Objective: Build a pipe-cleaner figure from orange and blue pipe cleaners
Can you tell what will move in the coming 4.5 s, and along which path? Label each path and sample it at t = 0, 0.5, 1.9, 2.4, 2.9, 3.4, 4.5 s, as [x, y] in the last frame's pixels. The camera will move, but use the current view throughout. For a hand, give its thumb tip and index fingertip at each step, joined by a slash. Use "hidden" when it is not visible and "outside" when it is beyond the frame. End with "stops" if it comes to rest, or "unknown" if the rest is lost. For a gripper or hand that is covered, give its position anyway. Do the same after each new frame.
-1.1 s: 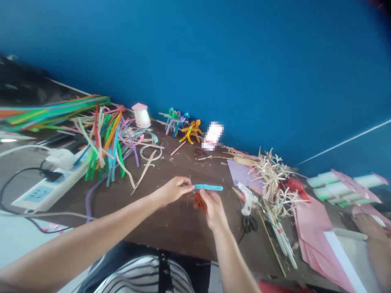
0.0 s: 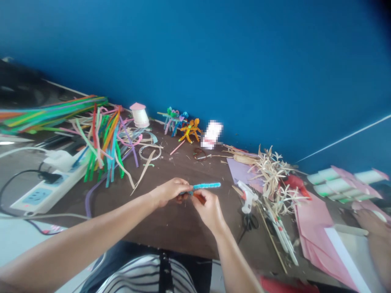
blue and orange pipe-cleaner figure: [195, 188] [194, 189] [193, 181] [198, 198] [195, 191] [193, 192] [192, 194]
left hand: [195, 187]/[189, 193] [194, 188]/[188, 195] [190, 182]/[188, 189] [190, 202]/[192, 200] [191, 197]/[189, 203] [188, 195]/[188, 197] [188, 199]/[188, 202]
right hand: [194, 197]/[190, 198] [195, 198]/[189, 198] [200, 196]/[196, 195] [195, 197]/[197, 203] [194, 196]/[192, 202] [192, 195]/[191, 195] [192, 196]/[192, 200]

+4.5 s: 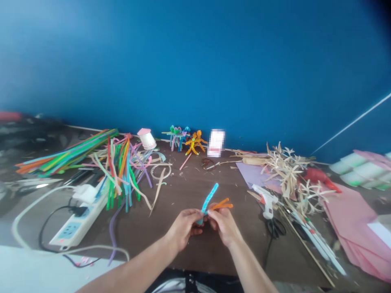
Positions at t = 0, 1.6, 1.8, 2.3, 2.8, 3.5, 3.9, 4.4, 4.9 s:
blue and orange pipe-cleaner figure: [206, 207] [204, 193] [204, 193] [205, 193] [207, 200] [202, 204] stops
long light-blue pipe cleaner: hidden hidden [177, 220] [221, 252] [215, 253] [214, 256] [211, 255] [212, 253] [230, 259]
right hand: [208, 209]/[208, 213] [218, 202]/[217, 202] [222, 203]/[217, 200] [230, 201]/[220, 206] [214, 203]/[213, 209] [205, 212]/[207, 217] [207, 214]/[208, 216] [211, 207]/[211, 208] [213, 207]/[209, 207]

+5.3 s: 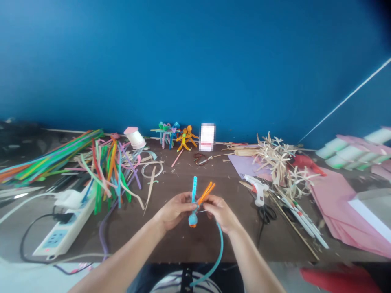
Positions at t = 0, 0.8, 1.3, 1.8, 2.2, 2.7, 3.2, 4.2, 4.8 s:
blue and orange pipe-cleaner figure: [195, 202] [199, 196] [198, 196] [196, 193] [196, 194] [191, 189] [177, 162] [194, 185] [197, 187]
long light-blue pipe cleaner: [221, 251] [218, 248] [219, 249] [219, 250] [220, 248] [214, 243] [217, 200] [210, 241] [209, 241]
left hand: [199, 207]/[200, 199] [198, 199]/[198, 199] [199, 201]/[198, 199] [197, 199]/[196, 199] [197, 198]/[195, 198] [195, 192]/[193, 192] [181, 169]/[178, 170] [199, 190]/[196, 188] [197, 194]/[195, 194]
right hand: [202, 205]/[198, 204] [203, 198]/[203, 200] [203, 200]/[199, 202] [200, 201]/[199, 202] [201, 201]/[199, 202] [207, 200]/[201, 195] [220, 203]/[217, 199] [200, 189]/[196, 188] [242, 185]/[245, 181]

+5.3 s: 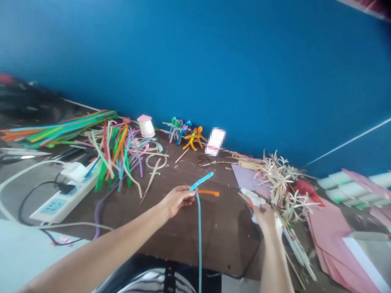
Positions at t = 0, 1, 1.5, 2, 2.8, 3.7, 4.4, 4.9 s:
white hot glue gun: [257, 203] [218, 190] [240, 187] [259, 201] stops
right hand: [254, 206]/[256, 208] [225, 201]/[226, 196] [242, 197]/[244, 193] [234, 197]/[233, 195] [195, 197]/[193, 195] [194, 196]/[191, 195] [202, 194]/[197, 191] [199, 193]/[195, 192]

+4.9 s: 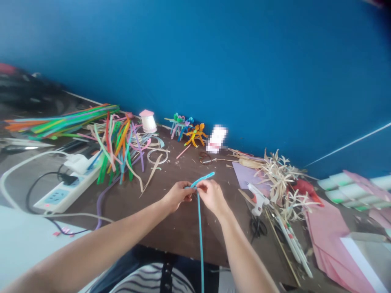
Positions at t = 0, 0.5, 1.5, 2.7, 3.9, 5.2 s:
long light-blue pipe cleaner: [201, 239] [197, 236] [191, 236] [210, 239] [194, 241] [163, 230]
left hand: [198, 189]/[195, 190] [197, 189]/[193, 192] [193, 186]/[191, 186] [196, 180]/[195, 186] [195, 185]/[191, 186] [194, 190]/[192, 192]

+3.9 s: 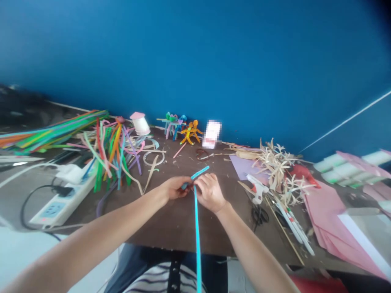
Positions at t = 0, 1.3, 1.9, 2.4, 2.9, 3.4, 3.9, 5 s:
blue and orange pipe-cleaner figure: [192, 178] [195, 178] [196, 181] [196, 182] [201, 193] [197, 191] [197, 188] [197, 178]
long light-blue pipe cleaner: [198, 236] [167, 229] [176, 144] [167, 152] [231, 162] [241, 174] [201, 154] [229, 183]
left hand: [194, 182]/[190, 183] [194, 187]/[192, 189] [196, 188]/[194, 191] [193, 190]/[193, 192] [194, 197]/[194, 199] [194, 197]/[192, 198] [196, 194]/[193, 195] [200, 182]/[198, 186]
right hand: [196, 186]/[195, 187] [195, 186]/[194, 189] [196, 187]/[196, 189] [198, 187]/[196, 187] [210, 178]/[208, 179] [227, 176]/[227, 176] [212, 183]/[209, 182] [203, 183]/[199, 185]

